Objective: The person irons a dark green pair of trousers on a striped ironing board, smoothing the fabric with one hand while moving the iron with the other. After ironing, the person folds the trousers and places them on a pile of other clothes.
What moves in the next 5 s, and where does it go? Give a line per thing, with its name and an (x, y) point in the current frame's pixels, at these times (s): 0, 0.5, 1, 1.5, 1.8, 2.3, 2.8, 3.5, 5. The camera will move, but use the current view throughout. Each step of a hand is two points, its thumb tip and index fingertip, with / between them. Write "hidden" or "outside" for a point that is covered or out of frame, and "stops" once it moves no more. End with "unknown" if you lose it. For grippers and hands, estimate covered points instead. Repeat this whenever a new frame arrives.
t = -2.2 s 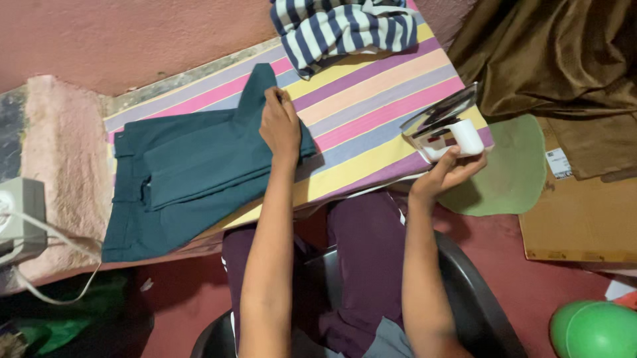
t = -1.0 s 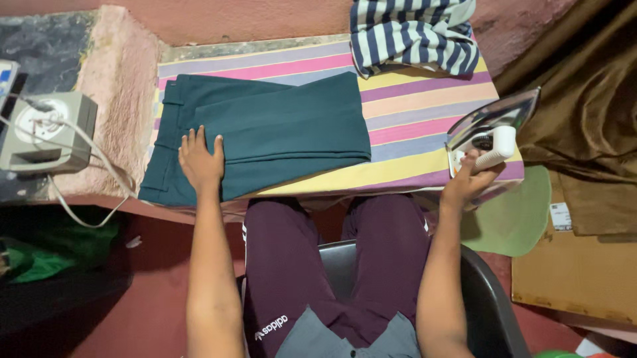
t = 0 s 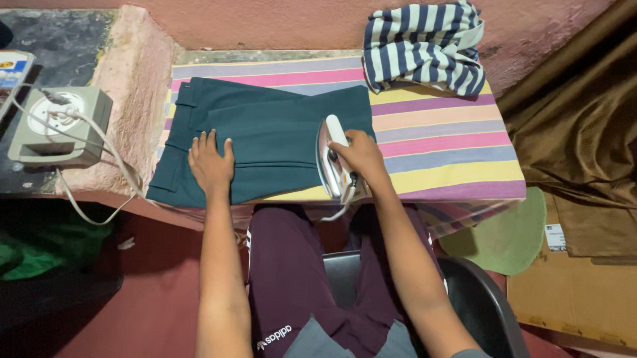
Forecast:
steel clothes iron with white handle: (335, 161) (330, 139) (329, 130) (345, 118) (347, 116) (370, 120) (369, 139) (366, 151) (364, 110)
right hand: (331, 145)/(341, 141) (325, 122)/(338, 120) (324, 104)/(341, 103) (343, 91)/(361, 90) (346, 86)/(365, 86) (367, 96)/(386, 90) (366, 120)/(384, 113) (366, 132)/(382, 126) (352, 85)/(376, 82)

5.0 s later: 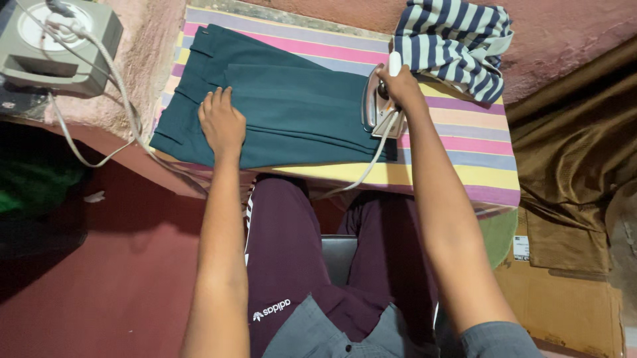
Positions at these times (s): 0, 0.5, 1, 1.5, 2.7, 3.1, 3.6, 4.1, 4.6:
steel clothes iron with white handle: (383, 100) (382, 109) (382, 136) (379, 157) (346, 148) (335, 146) (312, 140) (292, 134) (278, 130)
left hand: (230, 106)/(226, 89) (229, 106)/(226, 89) (229, 105)/(225, 88) (229, 105)/(224, 86) (228, 123)/(225, 108) (222, 127)/(219, 101) (219, 130)/(206, 92) (227, 114)/(205, 93) (219, 116)/(202, 94)
right hand: (378, 72)/(400, 75) (380, 97)/(396, 79) (382, 122)/(398, 110) (374, 149)/(390, 133) (334, 137)/(362, 133) (321, 135)/(351, 131) (297, 131)/(326, 124) (275, 124)/(305, 118) (260, 120)/(289, 111)

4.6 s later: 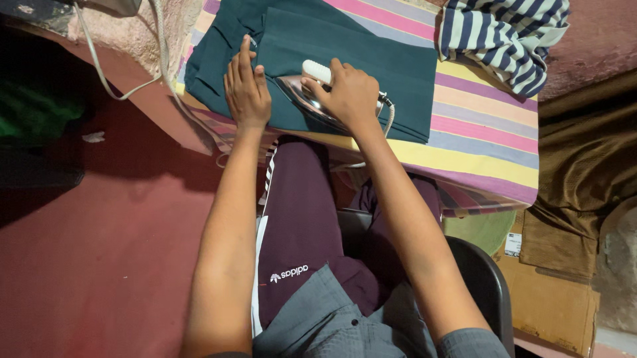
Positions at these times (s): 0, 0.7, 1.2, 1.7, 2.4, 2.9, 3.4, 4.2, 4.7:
steel clothes iron with white handle: (320, 95) (310, 91) (303, 88) (369, 132) (434, 149) (417, 132) (382, 114) (316, 90) (306, 91)
left hand: (260, 67)/(246, 39) (258, 64)/(249, 37) (260, 64)/(248, 36) (271, 66)/(259, 38) (276, 67)/(258, 59) (272, 66)/(263, 65) (269, 66)/(263, 64) (269, 61)/(258, 46) (263, 75)/(262, 40)
right hand: (303, 80)/(334, 77) (291, 76)/(323, 71) (283, 74)/(314, 69) (357, 112)/(386, 116) (435, 133)/(461, 137) (410, 119)/(438, 116) (370, 100)/(405, 100) (294, 73)/(328, 71) (295, 78)/(319, 73)

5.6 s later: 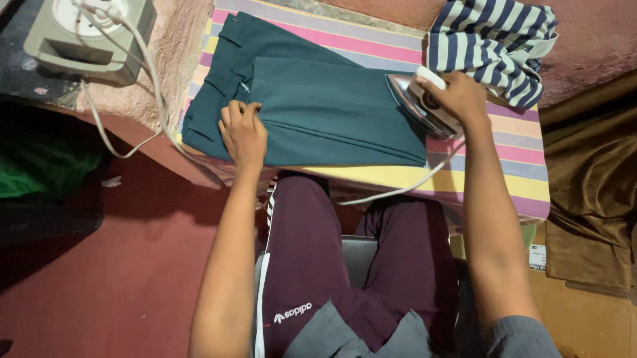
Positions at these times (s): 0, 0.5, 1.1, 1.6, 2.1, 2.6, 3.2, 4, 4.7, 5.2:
steel clothes iron with white handle: (426, 104) (391, 90) (342, 73) (336, 75) (296, 71) (279, 61) (285, 67) (350, 72) (402, 85) (441, 106)
left hand: (255, 112)/(257, 105) (253, 112)/(258, 104) (250, 112)/(253, 100) (250, 113)/(248, 97) (248, 112)/(247, 101) (248, 112)/(248, 103) (258, 110)/(247, 101) stops
right hand: (418, 83)/(435, 91) (381, 71)/(406, 73) (326, 56)/(352, 52) (327, 63)/(353, 56) (282, 53)/(311, 45) (260, 39)/(287, 30) (269, 51)/(299, 42) (336, 60)/(362, 49) (390, 66)/(417, 61) (434, 85)/(456, 84)

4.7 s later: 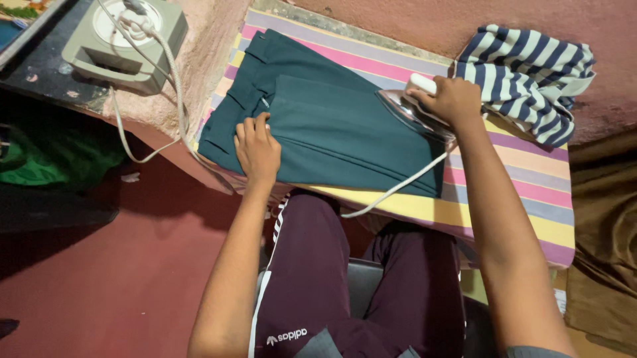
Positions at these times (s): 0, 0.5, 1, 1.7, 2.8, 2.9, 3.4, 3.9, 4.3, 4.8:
steel clothes iron with white handle: (420, 109) (459, 134) (436, 157) (400, 177) (325, 155) (322, 154) (307, 145) (320, 169) (340, 160) (317, 143)
right hand: (410, 91)/(437, 87) (453, 112)/(476, 112) (429, 155)/(452, 144) (391, 171)/(420, 165) (305, 143)/(340, 140) (303, 141)/(337, 139) (289, 132)/(323, 132) (305, 169)/(339, 165) (330, 149)/(365, 151) (299, 129)/(330, 127)

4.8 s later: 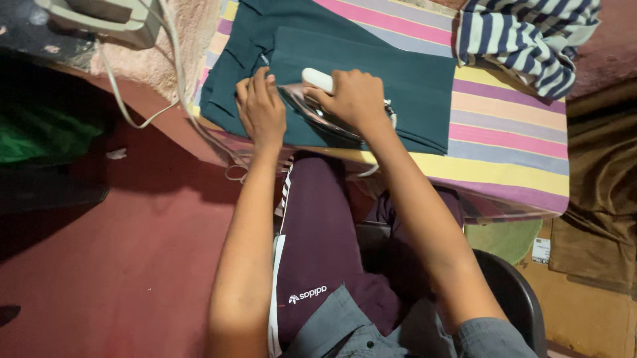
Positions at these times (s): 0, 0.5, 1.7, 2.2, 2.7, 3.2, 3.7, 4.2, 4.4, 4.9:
steel clothes iron with white handle: (323, 106) (330, 119) (467, 154) (545, 144) (561, 156) (550, 158) (536, 165) (536, 158) (544, 158) (541, 157)
left hand: (272, 78)/(267, 71) (273, 84)/(268, 67) (275, 81)/(275, 76) (270, 84)/(270, 78) (270, 89)/(273, 85) (397, 145)/(401, 134) (458, 163)/(460, 153) (454, 162)/(459, 153) (454, 160)/(458, 155) (449, 149)/(446, 145)
right hand: (306, 91)/(337, 88) (310, 112)/(342, 103) (465, 136)/(489, 139) (575, 126)/(562, 144) (597, 153)/(575, 156) (578, 167)/(564, 163) (576, 174)/(551, 174) (568, 166)/(545, 165) (574, 167)/(557, 160) (563, 168)/(550, 161)

